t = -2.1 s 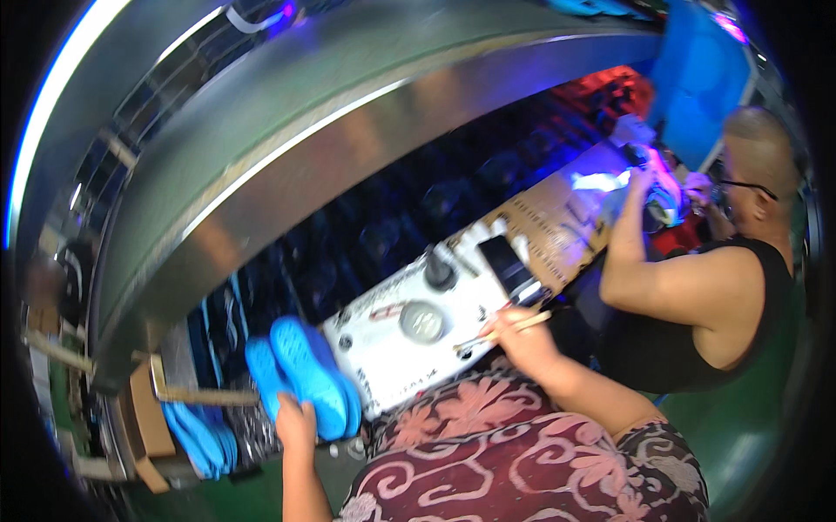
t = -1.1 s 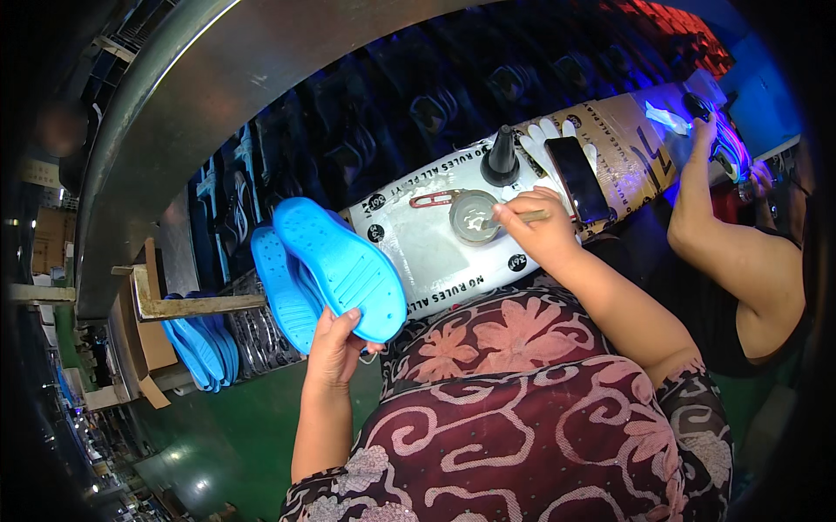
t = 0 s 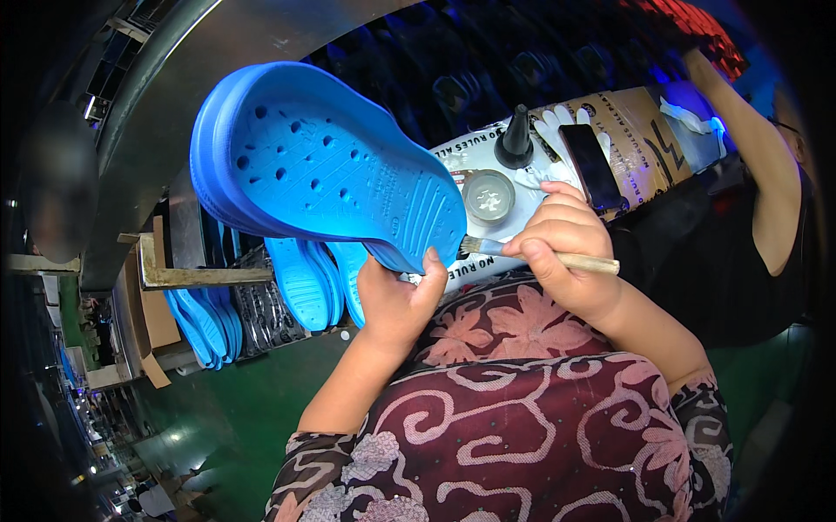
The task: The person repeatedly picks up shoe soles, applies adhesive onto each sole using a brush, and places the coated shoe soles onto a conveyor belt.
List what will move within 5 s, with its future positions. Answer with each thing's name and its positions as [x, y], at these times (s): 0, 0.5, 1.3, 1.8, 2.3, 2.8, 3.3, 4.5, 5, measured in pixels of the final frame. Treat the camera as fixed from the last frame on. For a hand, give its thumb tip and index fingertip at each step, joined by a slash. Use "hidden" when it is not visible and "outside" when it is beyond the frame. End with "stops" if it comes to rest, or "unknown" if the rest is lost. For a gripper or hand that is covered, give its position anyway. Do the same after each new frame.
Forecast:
wooden-handled glue brush: [542, 256] [531, 265] [528, 268] [605, 238] [639, 240] [596, 235] [584, 232] [555, 272] [558, 264]
stack of blue shoe soles: [327, 167] [327, 174] [328, 219] [475, 116] hidden hidden hidden hidden hidden
stack of blue shoe soles: [300, 283] [300, 283] [300, 283] [300, 283] [300, 283] [300, 283] [293, 262] [355, 173] [356, 169]
left hand: [433, 253]/[414, 229] [434, 256]/[421, 237] [442, 259]/[434, 242] [461, 292]/[428, 185] unknown
right hand: [522, 247]/[521, 252] [511, 265]/[516, 263] [509, 263]/[516, 263] [596, 220]/[585, 233] [641, 222]/[621, 236] [591, 217]/[574, 233] [584, 208]/[569, 227] [531, 265]/[535, 268] [533, 259]/[539, 259]

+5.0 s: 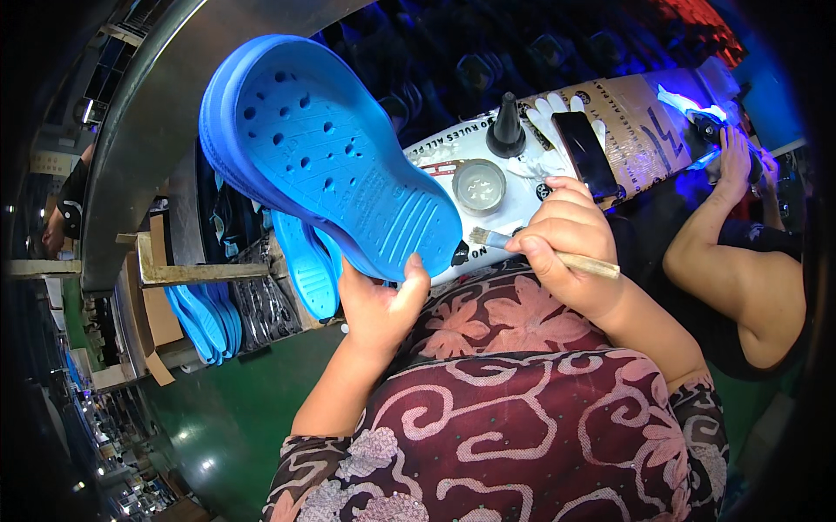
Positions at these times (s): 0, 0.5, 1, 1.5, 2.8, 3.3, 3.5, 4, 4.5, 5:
wooden-handled glue brush: [545, 253] [540, 260] [536, 258] [593, 238] [570, 232] [578, 223] [569, 231] [540, 255] [539, 255] [532, 266]
stack of blue shoe soles: [327, 163] [311, 171] [304, 235] [348, 64] hidden hidden hidden hidden hidden hidden
stack of blue shoe soles: hidden hidden hidden hidden [346, 254] [360, 238] [333, 202] [330, 160] [339, 161] [319, 172]
left hand: [414, 256]/[379, 220] [430, 260]/[400, 229] [435, 261]/[426, 238] [387, 242]/[350, 178] [340, 275]/[326, 272] [376, 268]/[383, 258] [405, 255]/[382, 227] [432, 253]/[410, 226] [435, 257]/[416, 233] [433, 250]/[414, 227]
right hand: [518, 249]/[525, 249] [520, 255]/[521, 257] [519, 252]/[522, 257] [579, 220]/[571, 235] [557, 217]/[548, 232] [577, 194]/[559, 220] [564, 202]/[544, 232] [516, 243]/[520, 254] [511, 246]/[521, 250] [509, 264]/[517, 265]

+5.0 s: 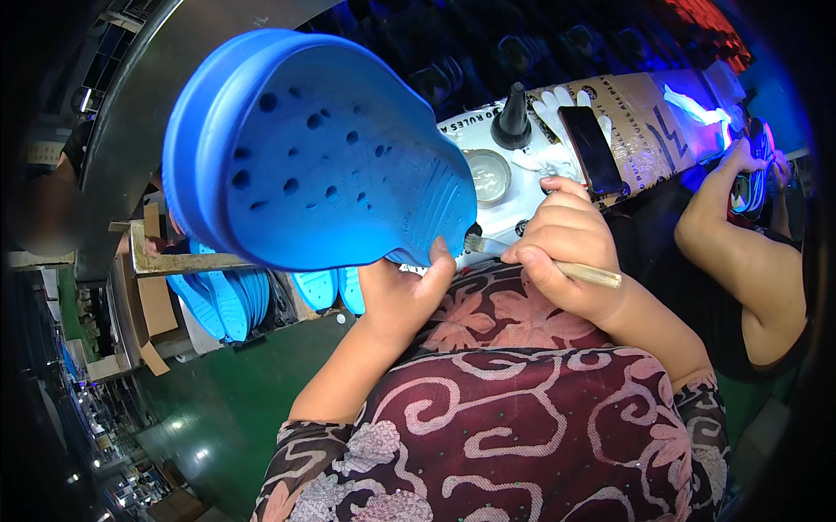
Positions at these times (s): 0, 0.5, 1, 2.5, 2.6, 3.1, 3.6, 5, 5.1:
wooden-handled glue brush: [542, 261] [546, 258] [557, 254] [637, 235] [622, 230] [593, 226] [612, 222] [647, 229] [639, 219]
stack of blue shoe soles: [320, 157] [310, 184] [321, 178] hidden hidden hidden hidden hidden hidden
stack of blue shoe soles: [315, 288] [315, 288] [315, 288] [315, 288] [315, 288] [315, 288] [297, 242] hidden hidden
left hand: [437, 241]/[419, 217] [439, 243]/[427, 223] [443, 246]/[435, 232] [439, 128]/[422, 94] [325, 212]/[294, 180] [298, 284]/[290, 286] [300, 268]/[294, 273] unknown
right hand: [519, 258]/[526, 259] [524, 249]/[525, 258] [535, 239]/[536, 249] [632, 214]/[617, 226] [620, 211]/[604, 224] [589, 205]/[572, 220] [620, 197]/[603, 217] [641, 213]/[634, 223] [634, 203]/[626, 211]

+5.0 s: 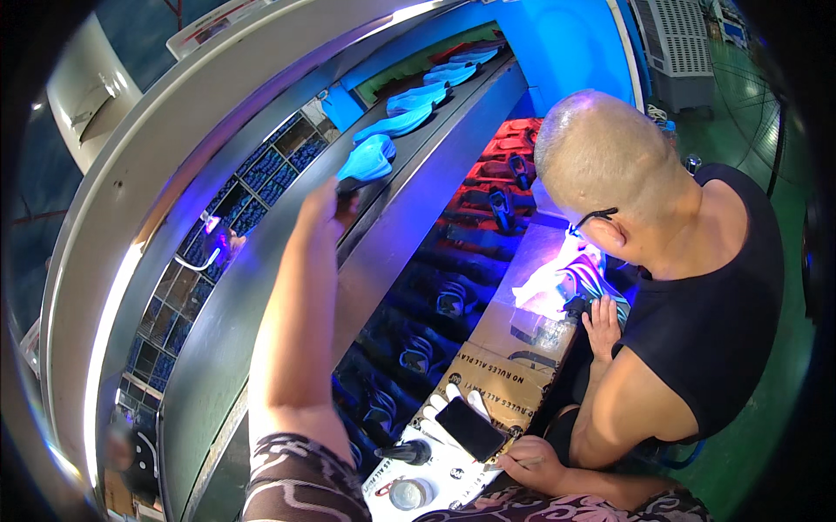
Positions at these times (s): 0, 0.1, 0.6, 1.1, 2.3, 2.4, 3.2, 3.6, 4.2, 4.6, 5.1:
wooden-handled glue brush: [520, 462] [513, 459] [493, 460] [417, 490] outside outside outside outside outside outside [471, 493]
stack of blue shoe soles: [366, 163] [349, 202] outside outside [295, 511] [295, 510] [300, 513] [304, 512] [337, 511] [284, 512] [399, 329]
left hand: [337, 177]/[345, 182] [311, 225]/[320, 231] outside outside outside outside outside outside outside outside [314, 435]/[342, 396]
right hand: [502, 462]/[507, 467] [497, 456]/[499, 461] [469, 460]/[466, 471] [406, 493]/[414, 492] outside outside outside outside outside outside [453, 487]/[458, 494]

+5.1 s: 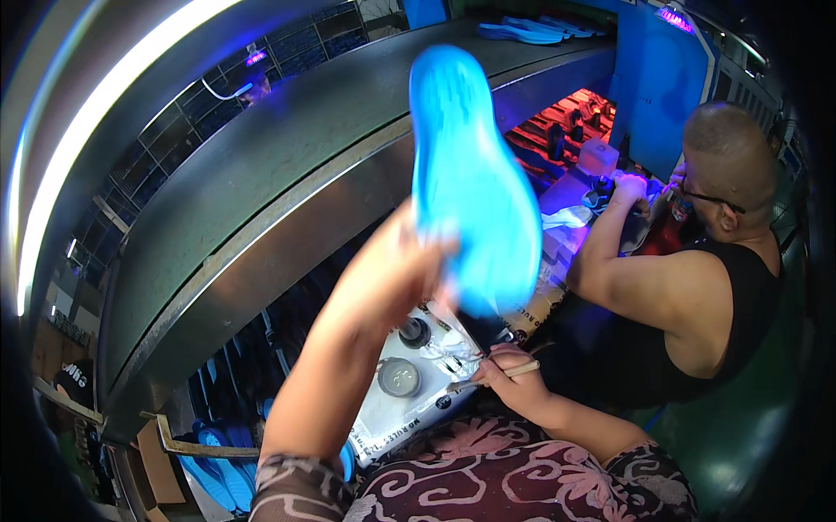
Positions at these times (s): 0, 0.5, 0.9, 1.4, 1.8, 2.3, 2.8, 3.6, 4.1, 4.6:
wooden-handled glue brush: [496, 376] [496, 372] [451, 389] [461, 382] [432, 397] [426, 418] [425, 414] [424, 423] [428, 414] [497, 381]
stack of blue shoe soles: [473, 183] [489, 38] [489, 38] hidden hidden hidden hidden hidden hidden hidden
stack of blue shoe soles: [326, 450] [326, 450] [320, 440] [334, 437] [315, 399] [300, 375] [304, 374] [298, 393] [306, 411] [393, 355]
left hand: [435, 231]/[447, 207] [363, 332]/[367, 321] [317, 451]/[303, 448] [326, 456]/[329, 445] [355, 433]/[329, 414] [358, 426]/[328, 403] [361, 429]/[336, 410] [364, 429]/[345, 414] [358, 427]/[348, 408] [395, 426]/[397, 364]
right hand: [480, 365]/[478, 377] [484, 361]/[480, 374] [438, 381]/[437, 393] [451, 367]/[449, 385] [418, 384]/[420, 402] [406, 416]/[415, 420] [404, 415]/[414, 414] [403, 424]/[416, 423] [407, 410]/[418, 415] [469, 374]/[471, 384]

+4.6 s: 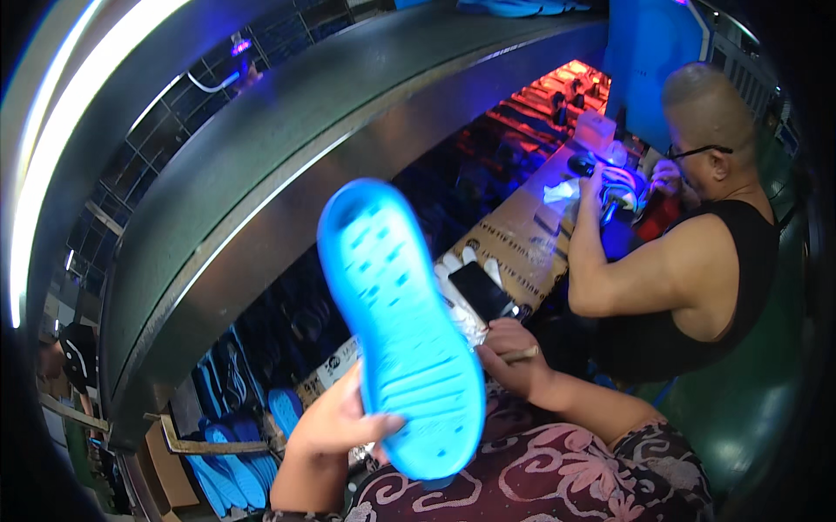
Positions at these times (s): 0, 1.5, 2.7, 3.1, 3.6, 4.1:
wooden-handled glue brush: [509, 356] [427, 342] [412, 398] [416, 392] [414, 399] [413, 401]
stack of blue shoe soles: [285, 410] [319, 432] [283, 367] [283, 366] [281, 370] [273, 392]
left hand: [405, 408]/[405, 341] [327, 462]/[328, 453] [353, 418]/[328, 402] [352, 418]/[326, 403] [355, 418]/[331, 404] [357, 415]/[345, 402]
right hand: [480, 349]/[483, 360] [415, 344]/[422, 346] [397, 395]/[404, 400] [400, 386]/[409, 395] [398, 396]/[407, 398] [399, 400]/[409, 403]

